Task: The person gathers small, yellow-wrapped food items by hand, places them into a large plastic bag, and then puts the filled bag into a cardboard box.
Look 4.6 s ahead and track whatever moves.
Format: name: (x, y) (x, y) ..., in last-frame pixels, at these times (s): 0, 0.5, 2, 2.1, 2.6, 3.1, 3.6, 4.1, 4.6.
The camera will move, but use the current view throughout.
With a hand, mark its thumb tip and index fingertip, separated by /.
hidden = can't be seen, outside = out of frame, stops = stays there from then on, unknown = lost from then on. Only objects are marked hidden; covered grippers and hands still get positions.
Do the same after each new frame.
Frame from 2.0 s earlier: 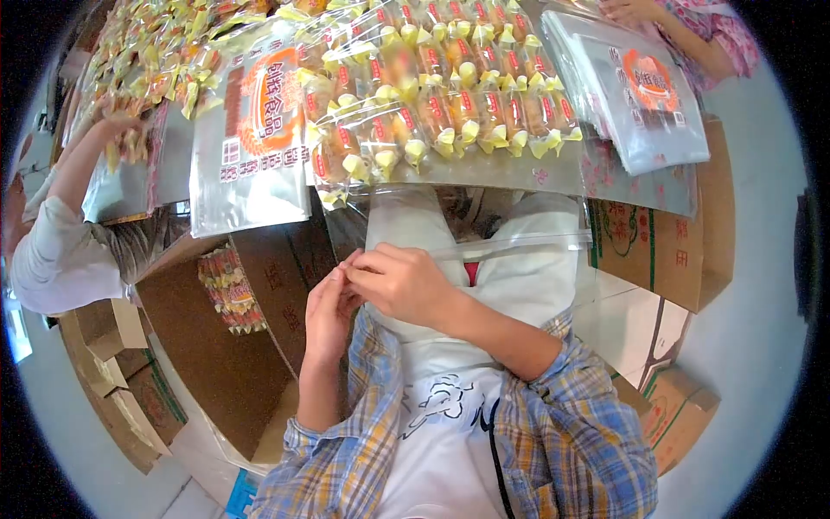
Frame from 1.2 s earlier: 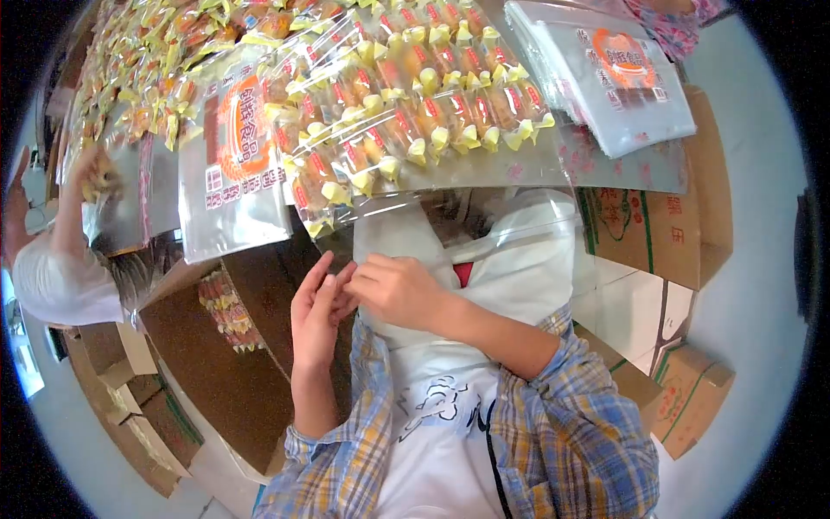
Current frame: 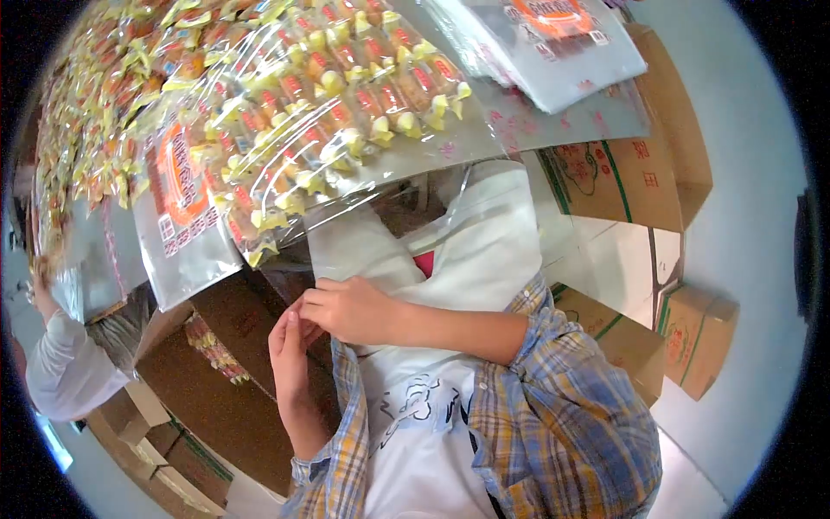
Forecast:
clear plastic bag filled with rows of yellow-wrapped snacks: (327, 114) (328, 118) (320, 114) (319, 111) (317, 106) (311, 108) (315, 101) (309, 106) (304, 108)
thin adhesive backing strip: hidden hidden (413, 247) (414, 246) (435, 245) (666, 291) hidden hidden hidden
left hand: (286, 311)/(306, 295) (282, 306)/(289, 294) (290, 306)/(288, 293) (289, 307)/(287, 296) (276, 309)/(274, 297) (248, 305)/(223, 300) (422, 156)/(421, 112) (407, 130)/(418, 80) (443, 137)/(427, 98)
right hand: (320, 322)/(310, 314) (310, 315)/(304, 303) (321, 323)/(311, 317) (323, 324)/(312, 320) (556, 165)/(564, 167) (682, 263)/(684, 264) (562, 205)/(556, 200) (483, 187)/(475, 165) (492, 193)/(483, 191)

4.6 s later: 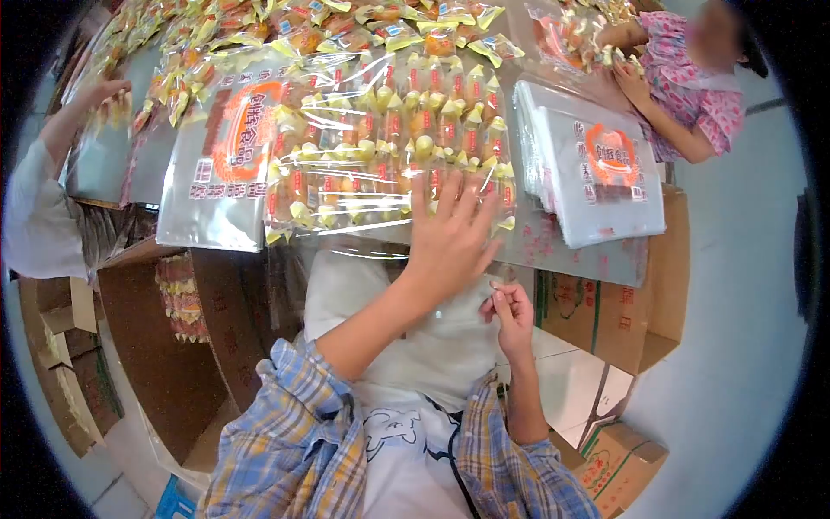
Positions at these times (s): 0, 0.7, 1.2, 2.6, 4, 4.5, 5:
clear plastic bag filled with rows of yellow-wrapped snacks: (389, 149) (392, 148) (394, 149) (408, 166) (401, 180) (397, 186) (396, 187)
left hand: (488, 236)/(493, 201) (274, 234)/(243, 187) (282, 233)/(264, 208) (275, 198)/(269, 216) (284, 189)/(273, 206) (293, 191)/(283, 199) (290, 193)/(272, 200)
right hand: (498, 293)/(491, 287) (536, 305)/(530, 285) (512, 307)/(506, 298) (534, 209)/(523, 208) (527, 215)/(519, 221) (513, 217)/(520, 220) (520, 220)/(520, 221)

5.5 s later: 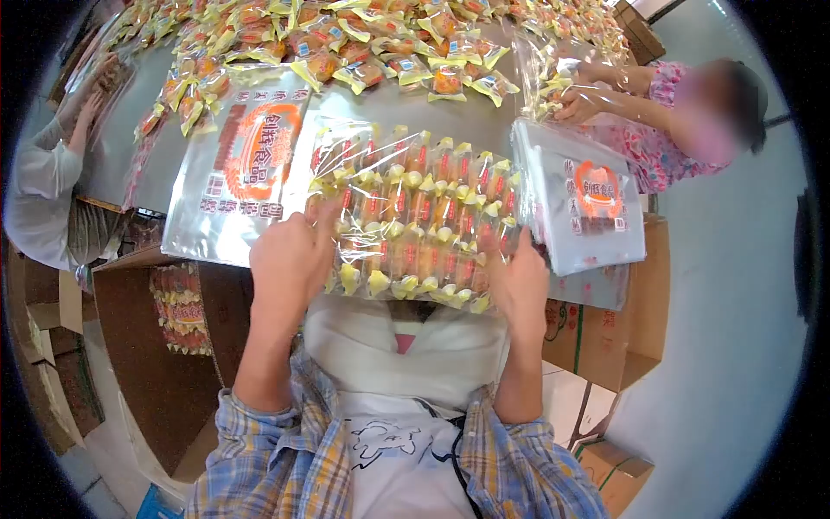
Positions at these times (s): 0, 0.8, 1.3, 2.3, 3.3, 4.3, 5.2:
clear plastic bag filled with rows of yellow-wrapped snacks: (412, 214) (412, 212) (406, 219) (490, 166) (184, 346) (190, 304) (176, 319)
left hand: (344, 212)/(302, 237) (366, 219)/(315, 232) (295, 221)/(302, 250) (249, 358)/(231, 297) (160, 400)/(162, 377) (178, 292)/(154, 293) (209, 368)/(203, 362)
right hand: (482, 237)/(530, 233) (494, 234)/(537, 225) (521, 234)/(538, 224) (597, 200)/(601, 141) (352, 226)/(344, 207) (350, 226)/(341, 206) (275, 243)/(276, 231)

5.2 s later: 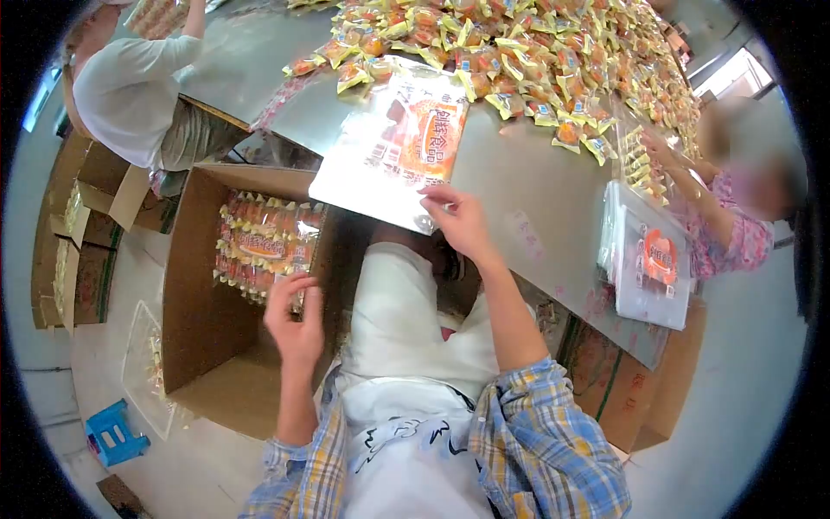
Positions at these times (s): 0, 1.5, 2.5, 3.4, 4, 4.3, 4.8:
empty clear plastic bag with orange logo: (402, 143) (535, 215) (522, 219) (518, 218) (519, 222) stops
left hand: (311, 289)/(308, 281) (460, 303)/(461, 296) (494, 308)/(486, 291) (475, 303)/(476, 303) (466, 313)/(459, 319) (471, 314)/(467, 296) (461, 298)/(468, 292)
right hand: (422, 204)/(424, 197) (594, 290)/(631, 281) (565, 310)/(582, 282) (543, 277)/(545, 270) (540, 291)/(548, 282) (514, 298)/(521, 265) (487, 290)/(489, 269)

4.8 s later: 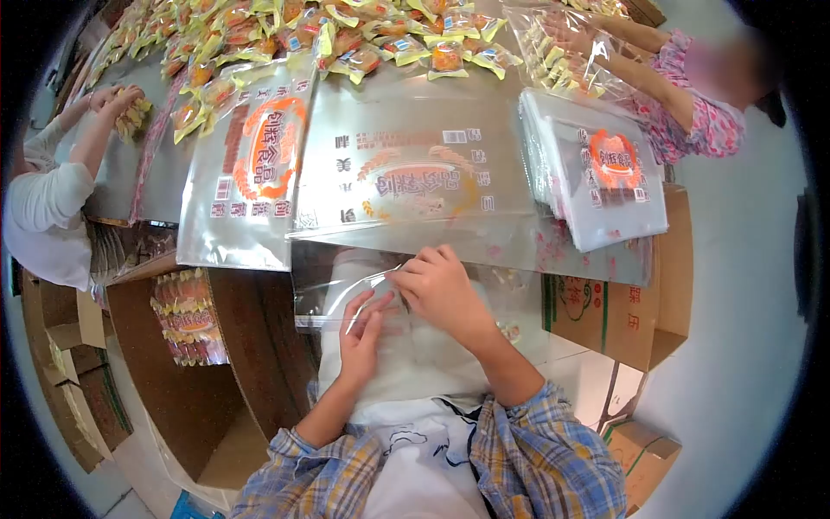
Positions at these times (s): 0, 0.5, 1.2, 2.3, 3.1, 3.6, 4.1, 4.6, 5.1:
empty clear plastic bag with orange logo: (412, 195) (411, 198) (411, 172) (415, 200) (406, 193) (422, 191) (419, 171) (417, 179) (402, 180)
left hand: (376, 311)/(383, 299) (376, 321)/(379, 316) (371, 312)/(377, 307) (399, 307)/(395, 264) (410, 276)/(378, 205) (382, 247)/(345, 197) (390, 210)/(367, 161) (394, 230)/(381, 175) (418, 339)/(436, 313)
right hand: (400, 292)/(391, 270) (402, 269)/(402, 227) (410, 218)/(412, 169) (412, 289)/(403, 276) (421, 319)/(419, 288) (448, 257)/(465, 211) (456, 217)/(492, 163) (438, 235)/(453, 180) (434, 260)/(455, 197)

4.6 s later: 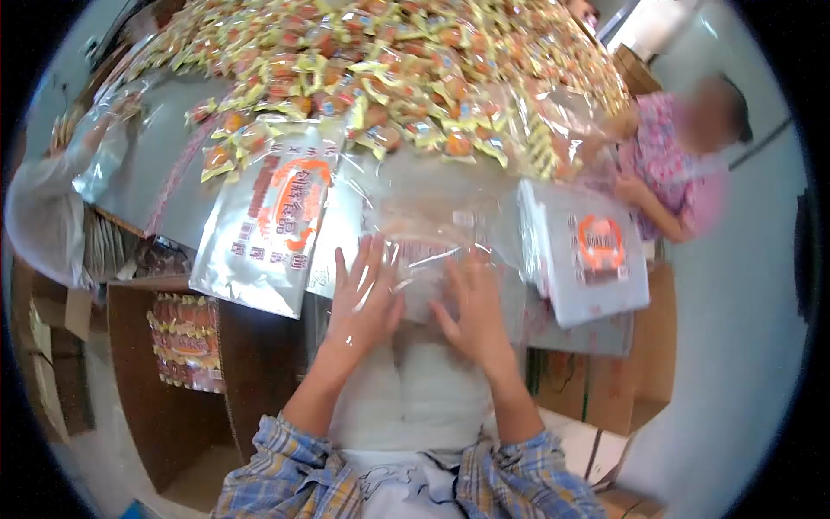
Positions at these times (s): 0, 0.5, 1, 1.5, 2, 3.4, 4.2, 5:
empty clear plastic bag with orange logo: (421, 253) (408, 253) stops
small yellow-wrapped cake: (458, 145) (458, 145) (458, 145) (458, 145) (458, 145) (458, 145) (356, 292) (442, 184)
small yellow-wrapped cake: hidden hidden hidden hidden hidden hidden (384, 132) (381, 166)
left hand: (398, 296)/(394, 247) (410, 392)/(429, 370) (342, 390)/(321, 365) (351, 354)/(320, 315) (345, 323)/(325, 295) (345, 314)/(328, 299) (347, 320)/(329, 305) (338, 314)/(320, 301)
right hand: (436, 304)/(454, 258) (430, 325)/(454, 273) (525, 285)/(489, 266) (360, 98)/(370, 48) (364, 94)/(374, 46) (386, 96)/(385, 55) (406, 125)/(402, 101) (409, 185)/(413, 151)

